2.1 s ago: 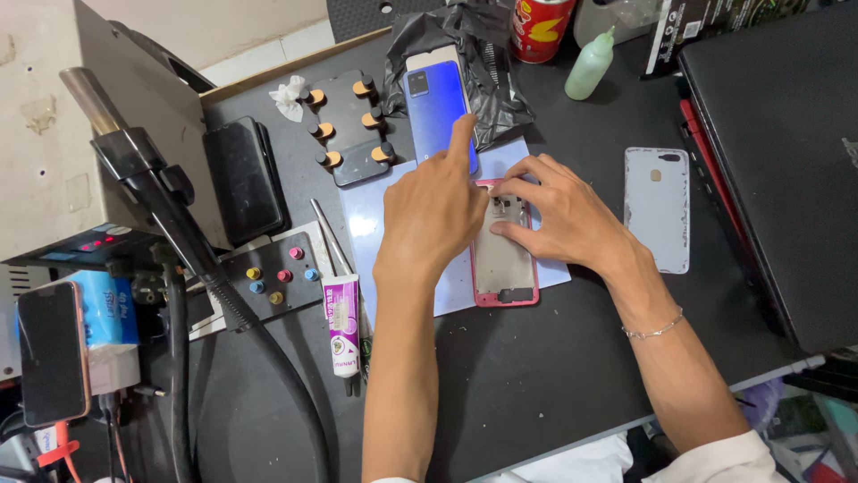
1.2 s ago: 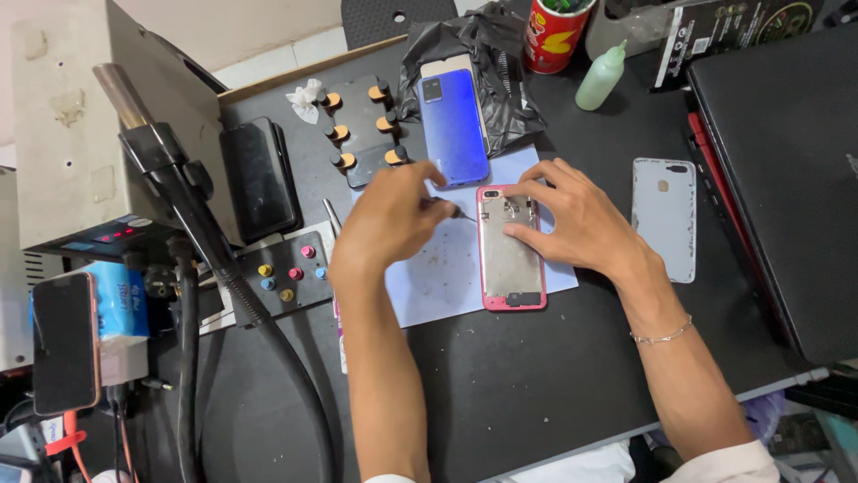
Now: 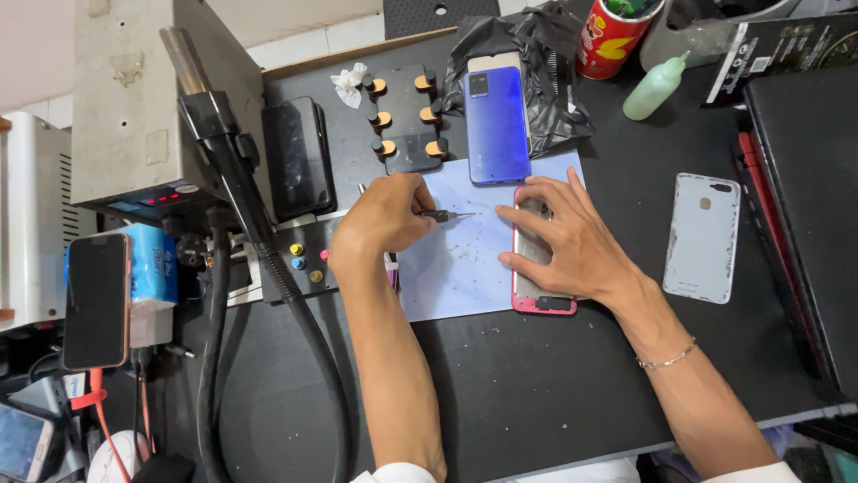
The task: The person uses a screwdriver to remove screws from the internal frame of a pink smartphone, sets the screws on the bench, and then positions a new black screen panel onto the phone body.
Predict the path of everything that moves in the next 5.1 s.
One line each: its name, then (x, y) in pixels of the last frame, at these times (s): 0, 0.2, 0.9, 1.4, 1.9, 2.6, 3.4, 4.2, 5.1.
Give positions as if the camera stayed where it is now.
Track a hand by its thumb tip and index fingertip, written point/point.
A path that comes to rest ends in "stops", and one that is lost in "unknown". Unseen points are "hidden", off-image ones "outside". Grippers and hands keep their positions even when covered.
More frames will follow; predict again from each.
small precision screwdriver: (432, 215) (435, 216) (463, 219) (468, 219) (476, 206) (511, 169) (524, 158) (577, 159) hidden
left hand: (427, 227)/(423, 210) (429, 229)/(425, 210) (456, 235)/(461, 211) (464, 228)/(462, 211) (478, 212)/(470, 200) (525, 181)/(518, 165) (540, 159)/(529, 150) (595, 159)/(563, 158) (589, 163)/(575, 154)
right hand: (506, 263)/(501, 214) (507, 255)/(506, 210) (521, 241)/(523, 227) (525, 236)/(526, 225) (538, 238)/(535, 198) (569, 224)/(578, 185) (566, 227)/(573, 183) (581, 235)/(588, 190) (584, 234)/(591, 189)

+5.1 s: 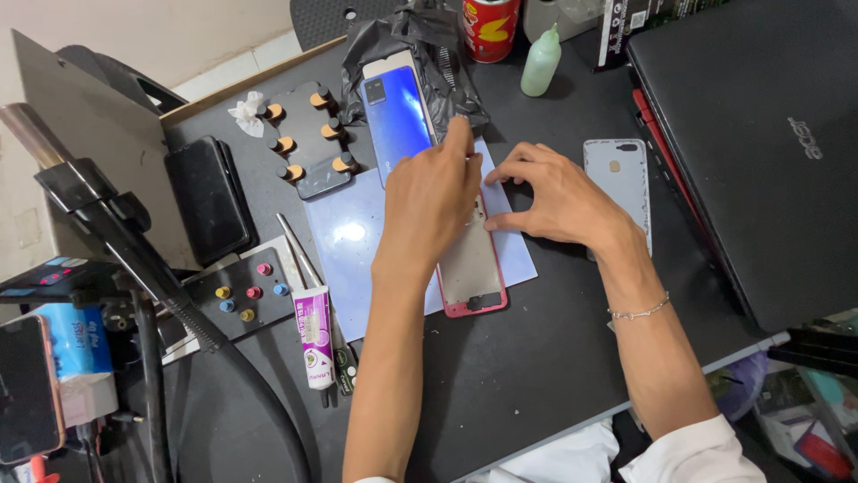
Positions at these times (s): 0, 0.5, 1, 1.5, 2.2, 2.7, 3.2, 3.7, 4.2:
left hand: (474, 159)/(459, 153) (477, 168)/(466, 152) (486, 174)/(467, 142) (479, 160)/(462, 132) (476, 167)/(481, 120) (476, 181)/(487, 119) (475, 175)/(476, 115) (472, 174)/(473, 119) (405, 184)/(405, 184)

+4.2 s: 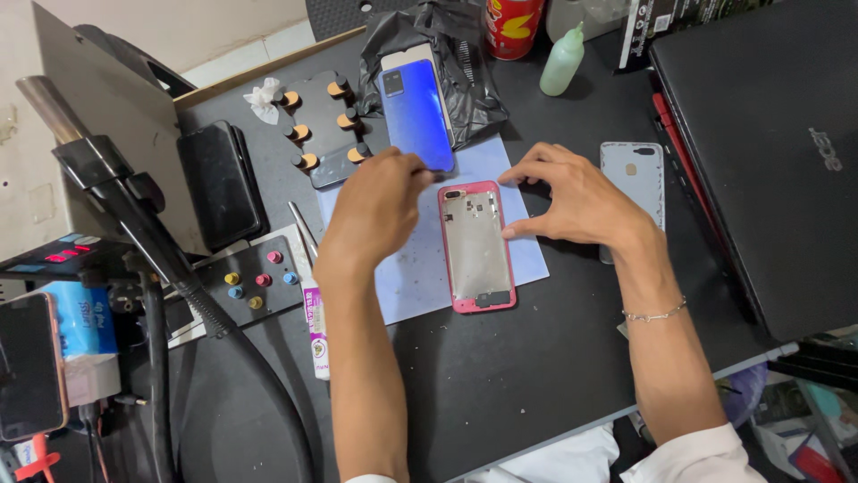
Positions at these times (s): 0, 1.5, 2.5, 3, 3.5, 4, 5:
small precision screwdriver: (432, 178) (432, 159) (331, 219) (336, 225) (350, 227) (384, 227) (383, 220)
pink smartphone with exposed internal frame: (477, 247) (473, 237) (458, 244) stops
left hand: (426, 174)/(425, 174) (430, 165)/(430, 175) (331, 231)/(320, 219) (335, 239)/(324, 225) (349, 244)/(343, 224) (385, 246)/(381, 222) (380, 229)/(376, 219)
right hand: (506, 236)/(505, 182) (505, 237)/(506, 183) (429, 272)/(416, 216) (431, 271)/(417, 215) (436, 242)/(429, 221) (442, 233)/(436, 223) (443, 227)/(439, 219)

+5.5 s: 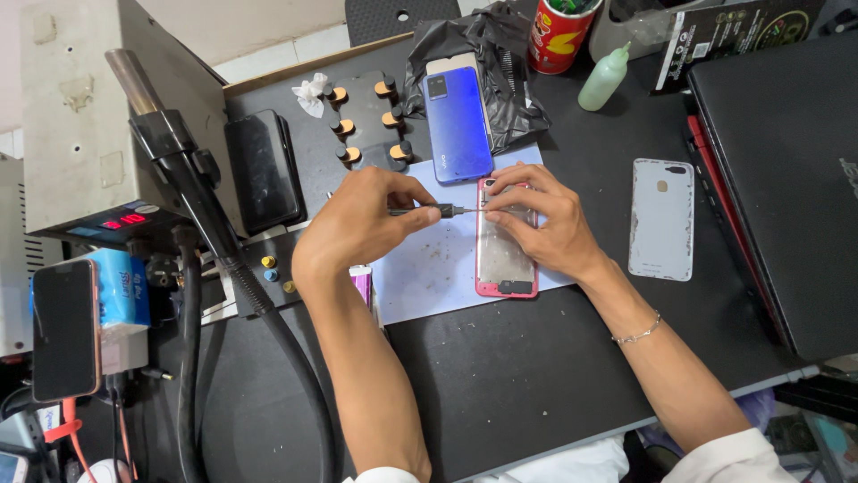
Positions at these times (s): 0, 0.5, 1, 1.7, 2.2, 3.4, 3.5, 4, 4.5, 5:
small precision screwdriver: (433, 211) (435, 208) (441, 198) (459, 248) (449, 261) (462, 248) (465, 249) (469, 251) hidden hidden
left hand: (434, 217)/(430, 205) (437, 218)/(431, 202) (450, 211)/(442, 193) (454, 261)/(451, 249) (442, 269)/(437, 258) (453, 251)/(445, 237) (460, 255)/(449, 235) (463, 255)/(454, 238) (462, 252)/(464, 243) (479, 259)/(483, 200)
right hand: (489, 217)/(490, 209) (489, 218)/(490, 208) (491, 218)/(492, 208) (500, 285)/(494, 267) (495, 268)/(498, 263) (508, 273)/(495, 269) (507, 275)/(498, 261) (509, 273)/(493, 255) (507, 273)/(495, 255) (509, 271)/(499, 246)

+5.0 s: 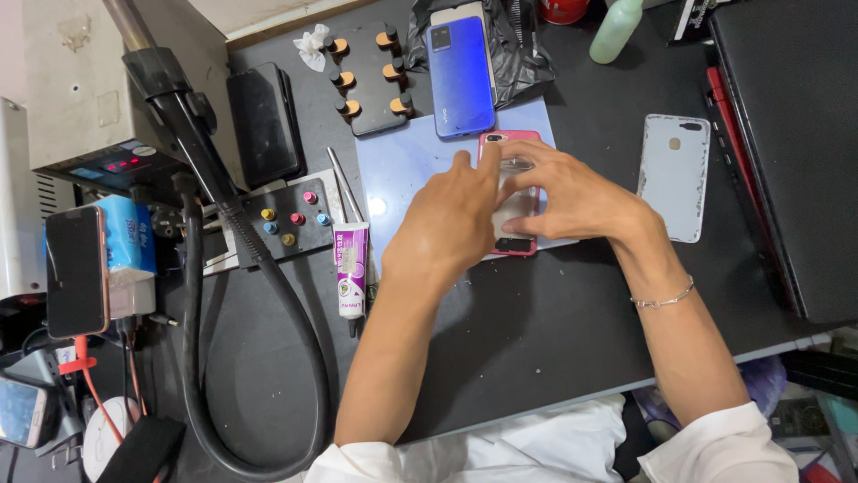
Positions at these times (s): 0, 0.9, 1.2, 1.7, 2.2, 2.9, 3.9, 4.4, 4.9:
left hand: (479, 218)/(486, 157) (485, 224)/(499, 171) (487, 200)/(489, 163) (481, 228)/(498, 159) (490, 209)/(495, 150) (488, 207)/(497, 147) (482, 231)/(503, 154) (476, 209)/(489, 151) (490, 220)/(508, 147)

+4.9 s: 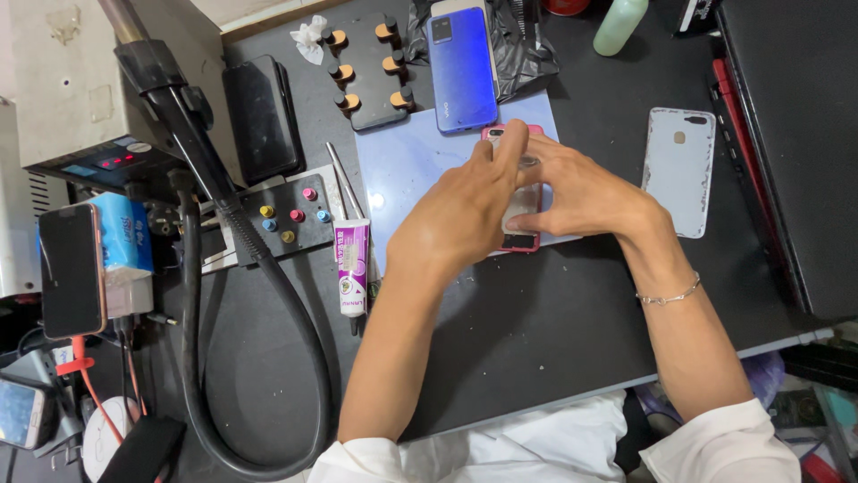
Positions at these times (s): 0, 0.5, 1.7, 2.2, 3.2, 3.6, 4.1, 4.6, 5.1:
small precision screwdriver: hidden (463, 221) (400, 172) (404, 171) (423, 186) (425, 187) (416, 186) (422, 185) (426, 186)
left hand: (492, 216)/(511, 141) (466, 214)/(456, 172) (391, 188)/(387, 170) (393, 187)/(391, 170) (405, 204)/(416, 176) (409, 204)/(419, 176) (406, 201)/(413, 180) (415, 200)/(419, 178) (418, 201)/(421, 181)
right hand: (513, 230)/(500, 195) (515, 229)/(499, 202) (472, 216)/(469, 158) (472, 217)/(469, 160) (477, 192)/(479, 184) (476, 194)/(475, 186) (475, 191)/(470, 183) (473, 198)/(471, 188) unknown

